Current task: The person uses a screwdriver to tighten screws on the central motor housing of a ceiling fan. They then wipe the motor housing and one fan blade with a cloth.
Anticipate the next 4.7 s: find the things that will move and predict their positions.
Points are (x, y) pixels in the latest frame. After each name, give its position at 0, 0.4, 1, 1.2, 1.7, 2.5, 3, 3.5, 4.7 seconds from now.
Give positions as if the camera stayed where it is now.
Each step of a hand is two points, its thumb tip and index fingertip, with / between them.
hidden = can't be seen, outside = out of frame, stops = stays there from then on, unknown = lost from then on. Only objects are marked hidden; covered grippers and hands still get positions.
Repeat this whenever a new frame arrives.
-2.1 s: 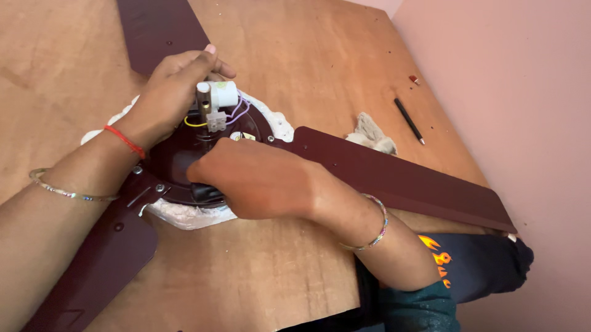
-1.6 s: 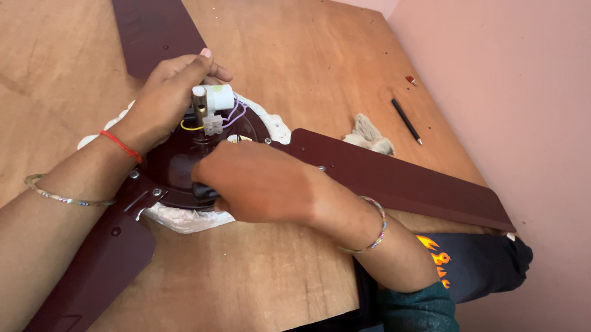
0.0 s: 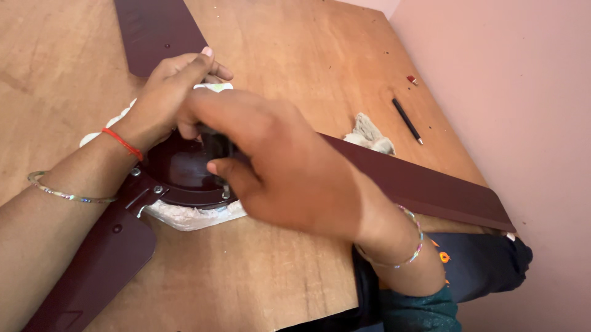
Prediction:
black-handled screwdriver: (219, 152) (208, 139) (222, 142) (220, 143) (204, 141) (199, 148) (214, 148) (209, 147) (230, 166)
right hand: (218, 164)/(198, 136) (206, 152)/(186, 108) (215, 153)/(196, 111) (217, 161)/(204, 119) (201, 155)/(191, 104) (208, 166)/(163, 111) (186, 160)/(176, 98) (196, 167)/(180, 107) (216, 194)/(223, 150)

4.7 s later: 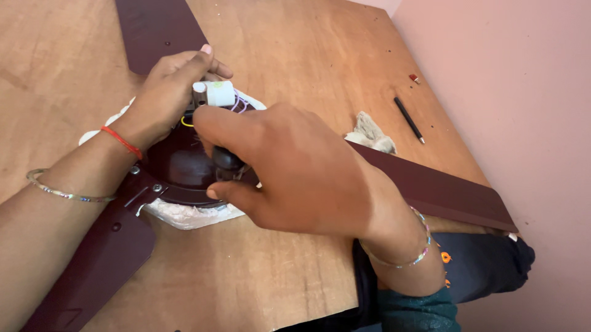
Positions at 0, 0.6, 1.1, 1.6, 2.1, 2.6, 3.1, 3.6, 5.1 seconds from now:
black-handled screwdriver: (227, 165) (243, 157) (226, 166) (241, 166) (242, 166) (223, 183) (216, 155) (223, 103) hidden
left hand: (205, 47)/(225, 75) (206, 47)/(227, 76) (207, 48)/(227, 77) (205, 49)/(226, 77) (203, 49)/(225, 75) (206, 50)/(226, 77) (204, 48)/(226, 76) (189, 54)/(204, 75) (194, 51)/(204, 80)
right hand: (214, 193)/(220, 149) (218, 177)/(244, 135) (236, 182)/(181, 114) (252, 178)/(229, 161) (235, 184)/(241, 159) (238, 196)/(184, 177) (189, 182)/(204, 148) (187, 123)/(203, 104) (95, 238)/(87, 199)

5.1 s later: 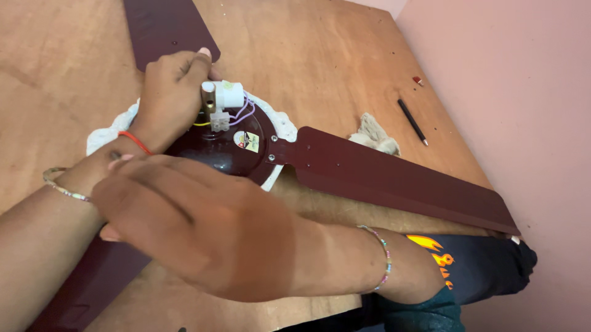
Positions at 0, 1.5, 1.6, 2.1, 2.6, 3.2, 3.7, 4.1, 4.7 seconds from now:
black-handled screwdriver: hidden (239, 151) (240, 154) (214, 181) (229, 152) (236, 160) (256, 150) (252, 153) (252, 144)
left hand: (206, 51)/(214, 80) (208, 54)/(216, 79) (208, 54)/(216, 79) (207, 54)/(216, 81) (206, 48)/(219, 78) (210, 49)/(222, 78) (253, 108)/(263, 102) (279, 129)/(276, 104) (250, 112)/(283, 114)
right hand: (117, 231)/(112, 193) (218, 168)/(232, 149) (220, 170)/(231, 152) (217, 209)/(182, 170) (219, 167)/(214, 130) (239, 190)/(203, 118) (277, 155)/(267, 114) (272, 153)/(259, 102) (263, 135)/(269, 99)

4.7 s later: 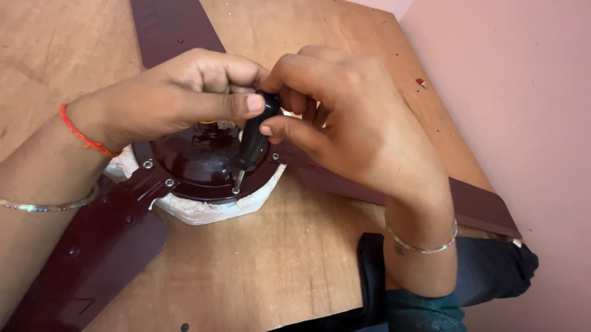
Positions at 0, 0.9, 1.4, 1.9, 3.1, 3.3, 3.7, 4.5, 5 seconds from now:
black-handled screwdriver: (254, 138) (242, 138) (251, 140) (252, 152) (261, 155) (259, 160) (261, 153) (263, 144) (257, 137)
left hand: (253, 105)/(286, 108) (222, 57)/(275, 121) (245, 77)/(287, 131) (283, 107)/(304, 116) (285, 109)/(305, 138) (285, 117)/(297, 148) (284, 112)/(270, 156) (270, 107)/(284, 138) (251, 82)/(260, 151)
right hand: (266, 129)/(272, 92) (250, 143)/(240, 103) (246, 130)/(255, 103) (263, 138)/(261, 105) (261, 146)/(304, 122) (264, 151)/(303, 128) (259, 144)/(300, 128) (275, 137)/(266, 100) (274, 140)/(262, 101)

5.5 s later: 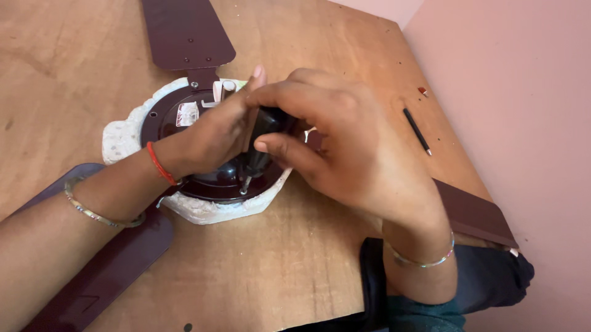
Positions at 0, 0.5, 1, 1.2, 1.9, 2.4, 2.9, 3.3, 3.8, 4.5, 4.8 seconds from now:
black-handled screwdriver: (261, 143) (262, 153) (264, 154) (255, 143) (347, 117) (361, 141) (360, 143) (362, 144) (363, 141) (239, 29) (241, 41)
small silver screw: hidden hidden hidden hidden hidden hidden hidden hidden hidden (206, 29) (201, 46)
left hand: (255, 59)/(305, 113) (291, 121)/(318, 48) (283, 104)/(327, 92) (267, 79)/(305, 66) (218, 43)/(221, 60) (224, 53)/(225, 68) (225, 57)/(227, 72) (227, 57)/(229, 75) (228, 54)/(231, 73) (202, 29)/(210, 27) (199, 44)/(201, 39)
right hand: (267, 147)/(258, 106) (274, 139)/(271, 110) (251, 134)/(275, 110) (233, 129)/(246, 81) (336, 133)/(328, 124) (341, 149)/(338, 149) (347, 153)/(346, 153) (346, 157)/(345, 156) (351, 147)/(342, 147) (212, 30)/(219, 25) (209, 47)/(217, 39)

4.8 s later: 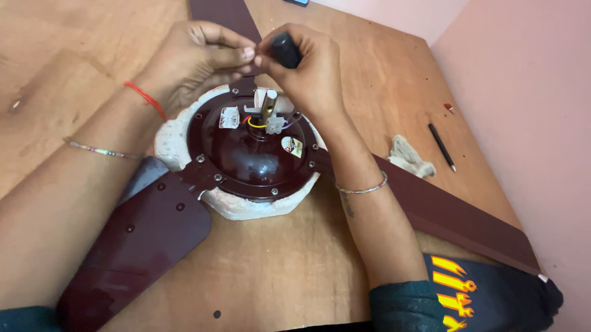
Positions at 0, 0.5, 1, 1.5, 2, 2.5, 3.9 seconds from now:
black-handled screwdriver: (286, 53) (274, 57) (279, 52) (247, 27) (217, 54) (214, 55) (211, 60)
small silver screw: (255, 55) (206, 118) (198, 120) (194, 112) stops
left hand: (247, 54)/(248, 50) (200, 115)/(204, 114) (196, 121)/(194, 116) (202, 45)/(218, 31) (212, 54)/(215, 38) (209, 53)/(214, 35) (205, 34)/(229, 53)
right hand: (257, 57)/(265, 50) (249, 56)/(262, 61) (251, 41)/(266, 49) (234, 30)/outside (205, 48)/outside (212, 52)/outside (212, 40)/(230, 14)

